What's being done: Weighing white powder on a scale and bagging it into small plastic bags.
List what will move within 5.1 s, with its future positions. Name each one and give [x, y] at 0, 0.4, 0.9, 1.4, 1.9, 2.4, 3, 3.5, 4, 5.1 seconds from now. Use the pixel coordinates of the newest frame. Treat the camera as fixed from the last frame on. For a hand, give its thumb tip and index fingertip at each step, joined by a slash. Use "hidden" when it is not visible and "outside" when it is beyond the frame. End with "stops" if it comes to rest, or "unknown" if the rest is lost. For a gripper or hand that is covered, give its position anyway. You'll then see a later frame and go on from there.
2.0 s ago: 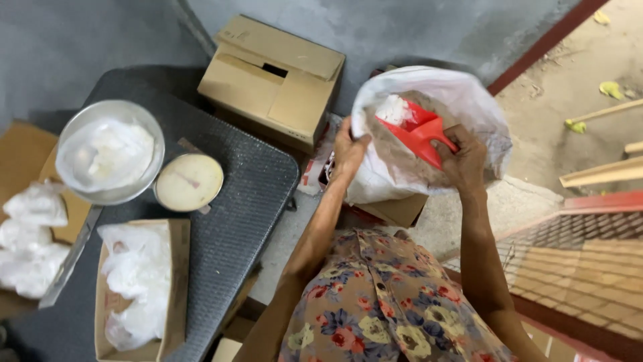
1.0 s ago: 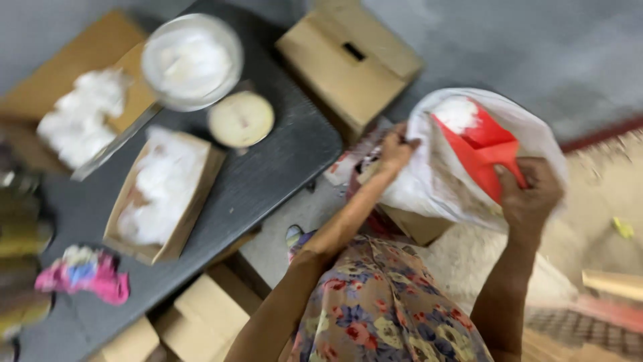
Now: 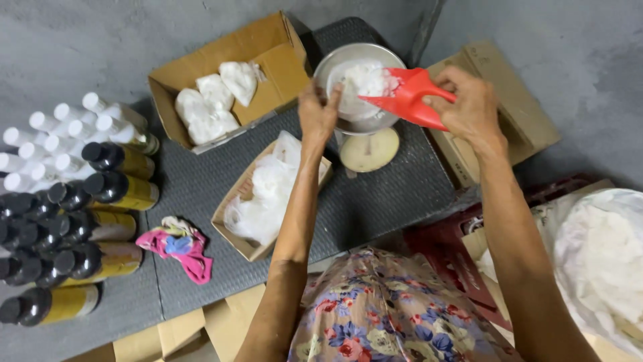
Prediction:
red plastic scoop: [407, 97] [388, 88] [373, 76] [367, 78] [385, 74] [464, 80] outside outside [627, 220] outside
open clear plastic bag of white powder: [357, 90] [356, 99] [354, 99] [355, 100] [361, 95] [379, 75] stops
left hand: [334, 86]/[312, 77] [335, 77]/[342, 80] [329, 74]/[337, 72] [329, 73]/[334, 68] [339, 71]/[347, 68] [372, 71]/[357, 44] [541, 165]/[543, 154] [587, 204]/[574, 184] [532, 169]/[532, 177] [561, 178]/[559, 183]
right hand: [429, 97]/[438, 82] [406, 80]/[398, 72] [403, 64]/[387, 61] [391, 69]/[381, 62] [407, 65]/[397, 57] [490, 97]/[506, 76] outside outside [636, 233]/outside outside

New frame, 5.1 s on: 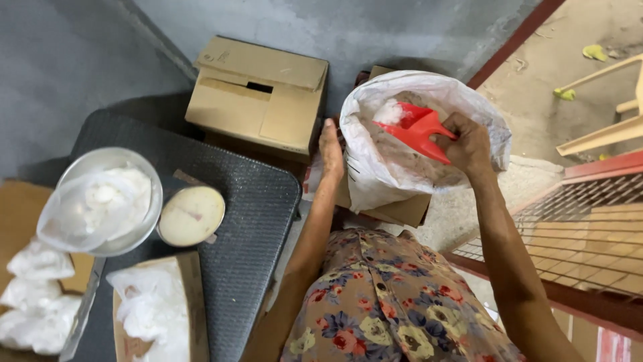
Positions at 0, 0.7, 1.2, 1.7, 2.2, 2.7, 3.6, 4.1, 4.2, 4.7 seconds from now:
red plastic scoop: [415, 129] [427, 114] [378, 112] [183, 174] [97, 217] [89, 213] [87, 208] [95, 195] [89, 189] [187, 143]
open clear plastic bag of white powder: [96, 208] [96, 208] [96, 208] [96, 208] [110, 228] [123, 212] [143, 194] [144, 184] [139, 180] [129, 175]
left hand: [328, 122]/[338, 120] [369, 125]/[353, 118] [323, 157]/[318, 145] [82, 263]/[57, 261] [59, 230]/[69, 219] [57, 232]/[66, 220] [67, 218]/[67, 207] [55, 217]/[55, 205] [51, 219]/[49, 208] [83, 232]/[43, 238]
right hand: [434, 137]/[446, 134] [446, 129]/[460, 128] [407, 127]/[417, 121] [196, 175]/[202, 160] [99, 218]/[83, 206] [87, 209]/[63, 206] [90, 212]/[69, 204] [103, 195]/[87, 189] [102, 193]/[90, 183] [207, 151]/[211, 141]

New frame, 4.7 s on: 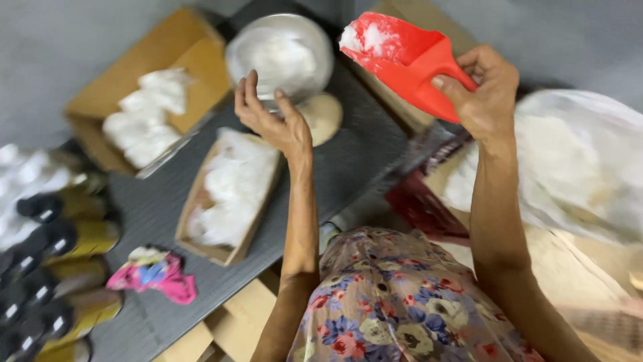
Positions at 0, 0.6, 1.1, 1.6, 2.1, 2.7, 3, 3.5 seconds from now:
red plastic scoop: [410, 62] [627, 145] [601, 150] [499, 146] stops
left hand: [279, 91]/[252, 75] [568, 130]/[571, 105] [607, 124]/[604, 112] [501, 179]/[529, 158] [267, 141]/[256, 132] [235, 64]/[234, 67] [227, 47]/[232, 44] [203, 17]/[207, 15]
right hand: [437, 79]/[451, 71] outside [595, 133]/[595, 113] [557, 114]/[558, 99] [319, 98]/[321, 72] [266, 57]/[266, 40] [269, 26]/[270, 23] outside

